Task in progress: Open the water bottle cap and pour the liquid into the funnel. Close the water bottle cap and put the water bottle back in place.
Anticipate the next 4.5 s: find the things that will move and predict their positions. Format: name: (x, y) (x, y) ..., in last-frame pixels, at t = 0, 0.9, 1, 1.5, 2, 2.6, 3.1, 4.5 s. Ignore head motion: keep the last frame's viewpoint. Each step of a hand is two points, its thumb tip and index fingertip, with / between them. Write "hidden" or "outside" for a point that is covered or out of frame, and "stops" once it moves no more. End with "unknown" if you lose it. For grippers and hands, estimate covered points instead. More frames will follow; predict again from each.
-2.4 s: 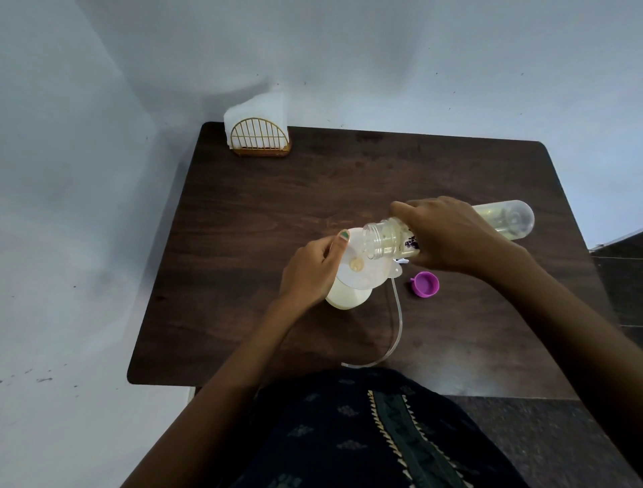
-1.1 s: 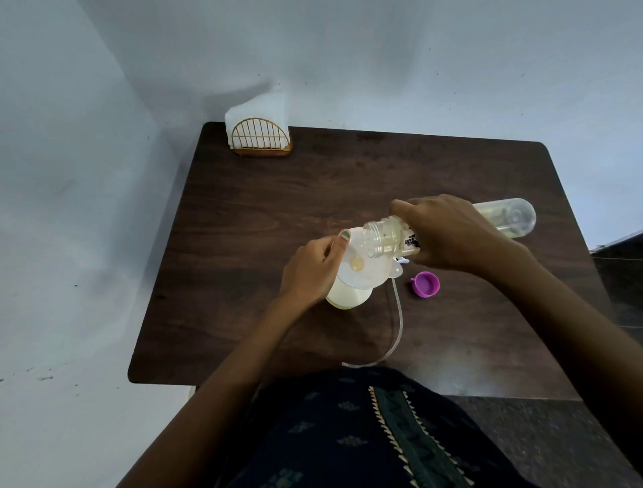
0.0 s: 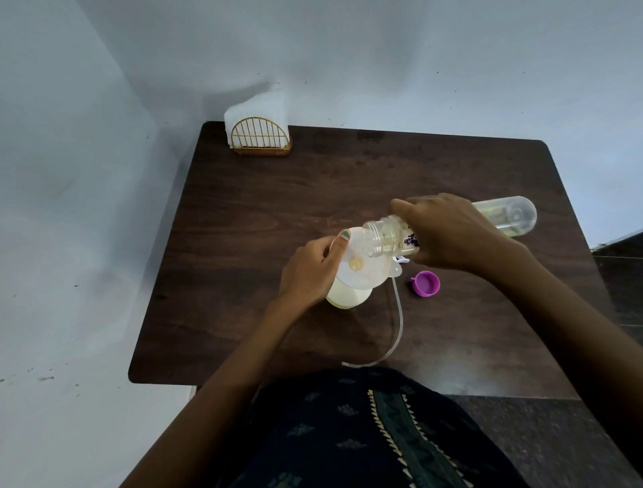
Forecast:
clear water bottle with white lettering: (448, 227) (448, 226) (448, 226) (447, 225) (448, 225) (447, 226) (435, 235) (389, 130)
left hand: (345, 232)/(343, 263) (347, 231)/(351, 247) (347, 231)/(351, 248) (346, 231)/(349, 259) (347, 230)/(350, 252) (347, 229)/(352, 249) (345, 224)/(349, 258) (407, 176)/(397, 137)
right hand: (401, 243)/(395, 218) (400, 243)/(395, 217) (399, 243)/(394, 217) (401, 241)/(394, 216) (400, 242)/(393, 217) (402, 241)/(394, 215) (394, 250)/(394, 218) (415, 273)/(424, 247)

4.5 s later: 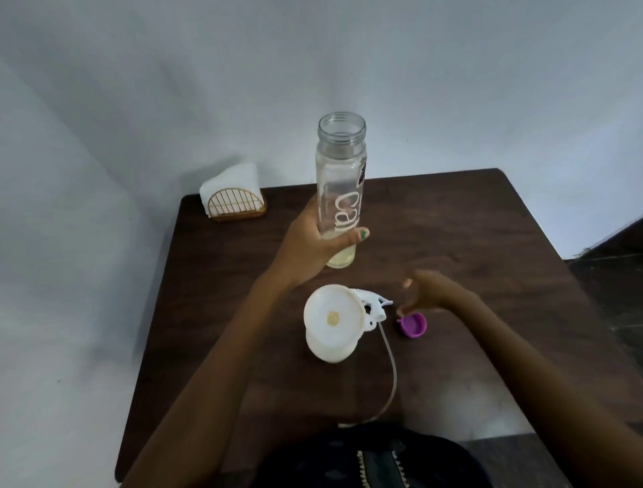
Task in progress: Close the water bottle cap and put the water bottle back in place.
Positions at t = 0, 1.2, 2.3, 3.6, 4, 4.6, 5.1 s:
clear water bottle with white lettering: (341, 196) (330, 161) (335, 185) (329, 184) (329, 184) (331, 190) (330, 193)
purple bottle cap: (412, 324) (340, 15) (341, 90) (327, 89) (336, 108) (324, 105) (320, 103)
left hand: (364, 234)/(349, 201) (362, 183)/(338, 167) (359, 209)/(336, 176) (354, 208)/(330, 175) (353, 208)/(330, 175) (354, 215)/(330, 182) (352, 219)/(335, 186)
right hand: (398, 316)/(403, 288) (322, 56)/(360, 24) (313, 120)/(341, 90) (326, 109)/(301, 104) (289, 57)/(329, 89) (296, 128)/(328, 104) (313, 142)/(297, 111)

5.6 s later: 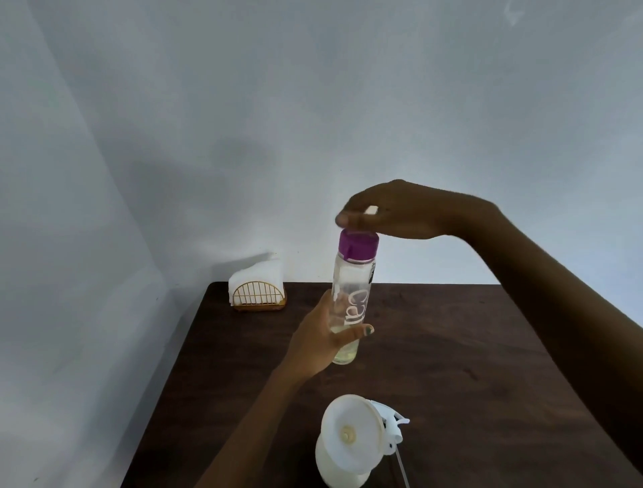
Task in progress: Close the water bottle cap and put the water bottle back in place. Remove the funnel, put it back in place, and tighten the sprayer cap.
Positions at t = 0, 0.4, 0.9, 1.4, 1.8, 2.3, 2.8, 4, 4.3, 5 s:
clear water bottle with white lettering: (352, 301) (344, 299) (344, 301) (344, 308) (333, 297) (316, 267) (309, 262) (311, 275) stops
purple bottle cap: (359, 244) (349, 244) (350, 249) (349, 258) (337, 259) (318, 247) (309, 242) (311, 248) stops
left hand: (374, 326)/(354, 292) (368, 324)/(348, 293) (370, 329)/(349, 296) (369, 332)/(347, 303) (354, 326)/(332, 298) (334, 290)/(305, 267) (327, 288)/(295, 268) (343, 476)/(329, 424) (354, 478)/(329, 427) (356, 480)/(333, 432)
right hand: (338, 218)/(349, 236) (342, 217)/(362, 227) (337, 208)/(382, 227) (343, 262)/(328, 244) (327, 284)/(321, 250) (310, 263)/(312, 235) (301, 258)/(308, 233) (354, 421)/(349, 400) (361, 413)/(349, 402) (362, 422)/(356, 417)

